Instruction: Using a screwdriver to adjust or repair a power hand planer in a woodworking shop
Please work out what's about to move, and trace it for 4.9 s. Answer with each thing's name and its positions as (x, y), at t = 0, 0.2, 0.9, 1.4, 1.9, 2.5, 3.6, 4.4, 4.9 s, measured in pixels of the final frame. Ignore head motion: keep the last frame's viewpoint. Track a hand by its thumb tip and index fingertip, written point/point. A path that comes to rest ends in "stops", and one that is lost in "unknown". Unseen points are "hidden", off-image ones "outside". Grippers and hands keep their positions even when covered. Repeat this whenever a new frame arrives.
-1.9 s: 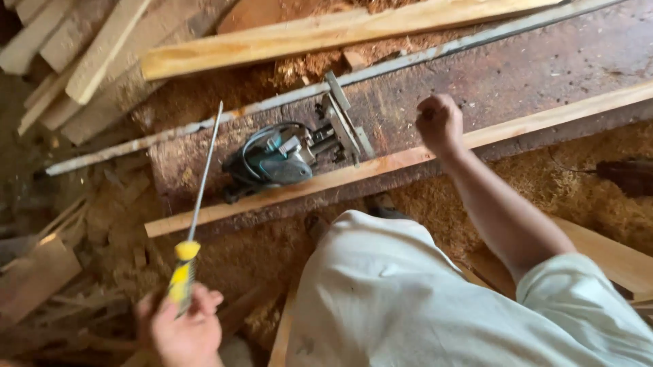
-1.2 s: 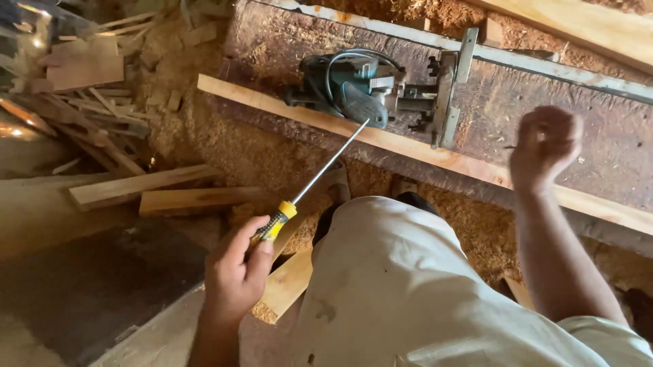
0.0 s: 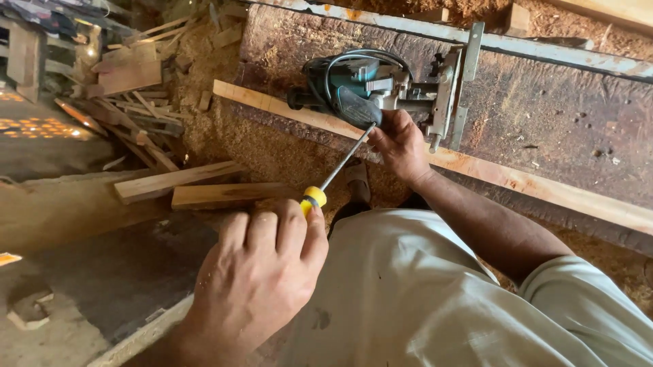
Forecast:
yellow-handled screwdriver: (322, 189) (339, 183) (336, 185) (336, 181) (331, 205) (336, 202) (328, 202) (193, 157) (262, 110)
left hand: (303, 226)/(311, 205) (326, 216)/(327, 202) (310, 251)/(316, 205) (318, 239)/(297, 207) (336, 257)/(298, 225) (329, 273)/(293, 228) (331, 260)/(296, 221) (189, 205)/(207, 212) (289, 153)/(286, 144)
right hand: (369, 130)/(380, 124) (373, 131)/(383, 124) (372, 128)/(379, 118) (373, 146)/(389, 110) (323, 231)/(310, 209) (334, 233)/(313, 198) (326, 229)/(306, 196) (373, 118)/(385, 109) (376, 118)/(386, 109)

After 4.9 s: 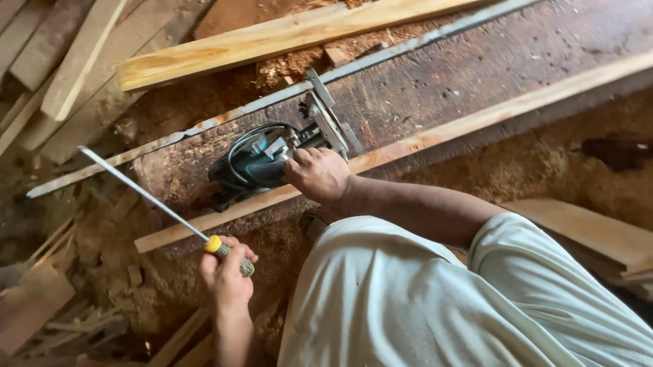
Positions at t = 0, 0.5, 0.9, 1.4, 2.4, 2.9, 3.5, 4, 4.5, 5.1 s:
yellow-handled screwdriver: (194, 231) (211, 205) (212, 202) (215, 202) (212, 185) (301, 170) (406, 94) (400, 81) (402, 94) (253, 271)
grey-teal handle cover: (269, 174) (267, 175) (264, 169) (262, 169) (277, 200) (338, 182) (412, 122) (411, 105) (371, 103) (376, 108)
left hand: (240, 249)/(233, 244) (251, 216)/(248, 220) (251, 213)/(255, 220) (257, 212)/(260, 219) (247, 189)/(235, 183) (325, 193)/(319, 181) (413, 123)/(407, 112) (411, 102)/(399, 97) (413, 98)/(398, 93) (258, 309)/(246, 289)
right hand: (288, 174)/(290, 164) (288, 183)/(283, 170) (283, 185)/(277, 180) (287, 184)/(279, 172) (287, 194)/(292, 190) (360, 182)/(362, 183) (439, 114)/(437, 110) (443, 101)/(439, 99) (431, 107)/(429, 104) (376, 113)/(372, 111)

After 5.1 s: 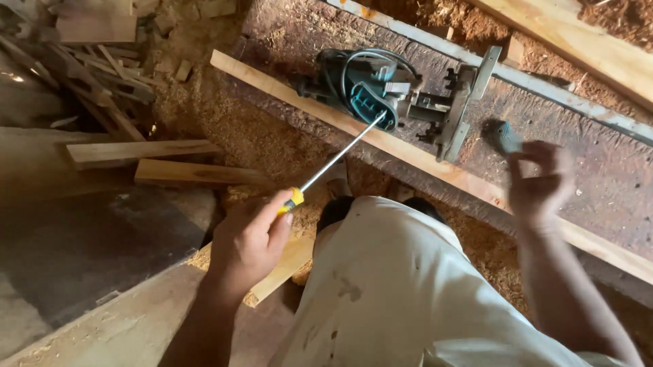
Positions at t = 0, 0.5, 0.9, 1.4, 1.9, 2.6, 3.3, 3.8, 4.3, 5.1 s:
yellow-handled screwdriver: (306, 187) (303, 183) (332, 170) (356, 171) (350, 167) (355, 171) (353, 165) (347, 167) (338, 165) (338, 171)
teal power planer with metal base: (388, 94) (388, 94) (384, 92) (390, 93) (395, 91) (417, 84) (417, 84) (417, 84) (396, 89) (398, 87)
left hand: (284, 217)/(289, 194) (284, 211)/(291, 184) (316, 197)/(319, 169) (345, 206)/(363, 187) (334, 204)/(333, 200) (349, 204)/(347, 194) (340, 223)/(337, 163) (335, 215)/(326, 179) (324, 210)/(316, 188) (308, 207)/(323, 179)
right hand: (517, 152)/(517, 148) (375, 135)/(394, 102) (375, 132)/(390, 102) (369, 134)/(388, 104) (377, 121)/(381, 115) (357, 181)/(352, 139) (344, 188)/(332, 159) (340, 193)/(325, 164) (373, 129)/(374, 92) (365, 121)/(378, 92)

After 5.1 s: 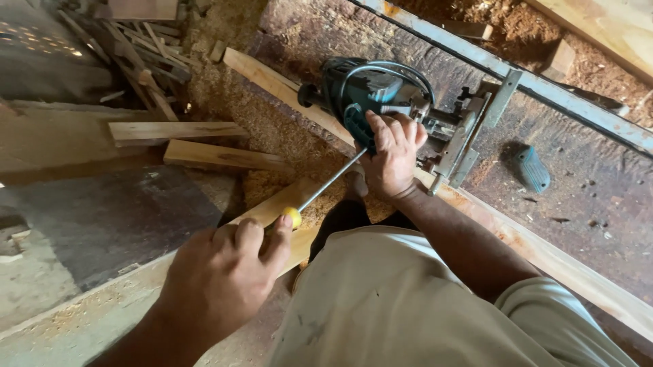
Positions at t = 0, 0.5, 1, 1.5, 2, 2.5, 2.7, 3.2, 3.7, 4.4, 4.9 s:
left hand: (265, 243)/(284, 216) (281, 243)/(291, 212) (279, 254)/(296, 217) (281, 249)/(296, 215) (284, 241)/(290, 217) (284, 257)/(288, 216) (283, 242)/(287, 210) (277, 244)/(287, 213) (283, 241)/(291, 217) (286, 244)/(291, 213) (283, 254)/(290, 216)

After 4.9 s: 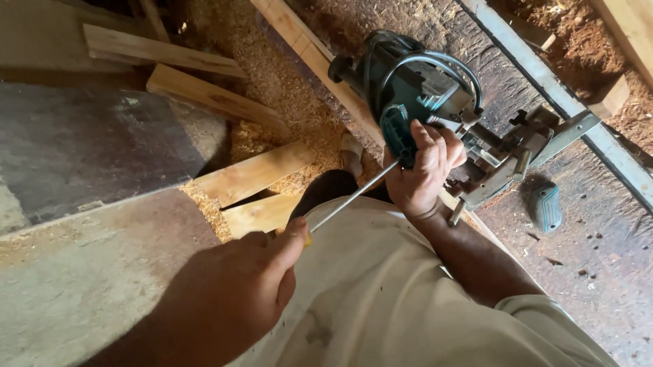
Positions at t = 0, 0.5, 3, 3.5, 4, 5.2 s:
yellow-handled screwdriver: (314, 229) (330, 214) hidden hidden hidden (385, 25)
teal power planer with metal base: (441, 110) (442, 108) (423, 122) stops
grey-teal handle cover: (547, 207) (547, 207) (547, 207) (547, 207) (547, 207) (564, 258)
left hand: (286, 271)/(301, 224) (299, 279)/(314, 242) unknown
right hand: (391, 146)/(415, 122) (395, 145)/(419, 121) (349, 140)/(381, 152) (354, 142)/(381, 149) (352, 160)/(374, 165) (524, 252)/(559, 260)

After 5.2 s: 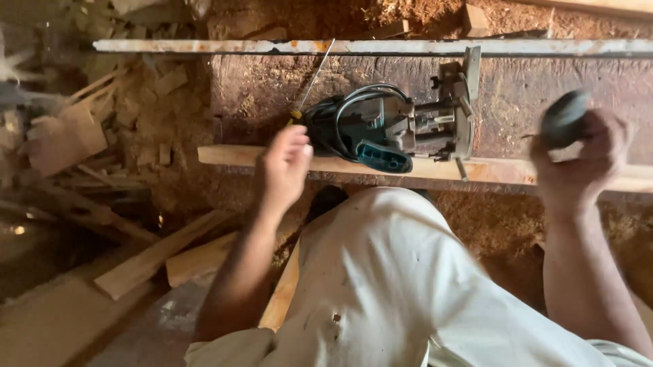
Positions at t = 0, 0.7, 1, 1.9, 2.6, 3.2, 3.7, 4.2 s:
grey-teal handle cover: (564, 118) (367, 159) (372, 156) (378, 160) stops
left hand: (307, 147)/(304, 129) (361, 170)/(375, 148) (366, 174)/(378, 145) (409, 189)/(395, 169) (418, 218)/(418, 207) (353, 194)/(358, 188) (352, 170)/(351, 166) (359, 170)/(357, 166)
right hand: (535, 139)/(559, 121) (366, 177)/(379, 151) (367, 193)/(394, 157) (568, 132)/(562, 131) (562, 152)/(556, 149) (385, 217)/(385, 211) (437, 219)/(443, 211) (418, 200)/(417, 196)

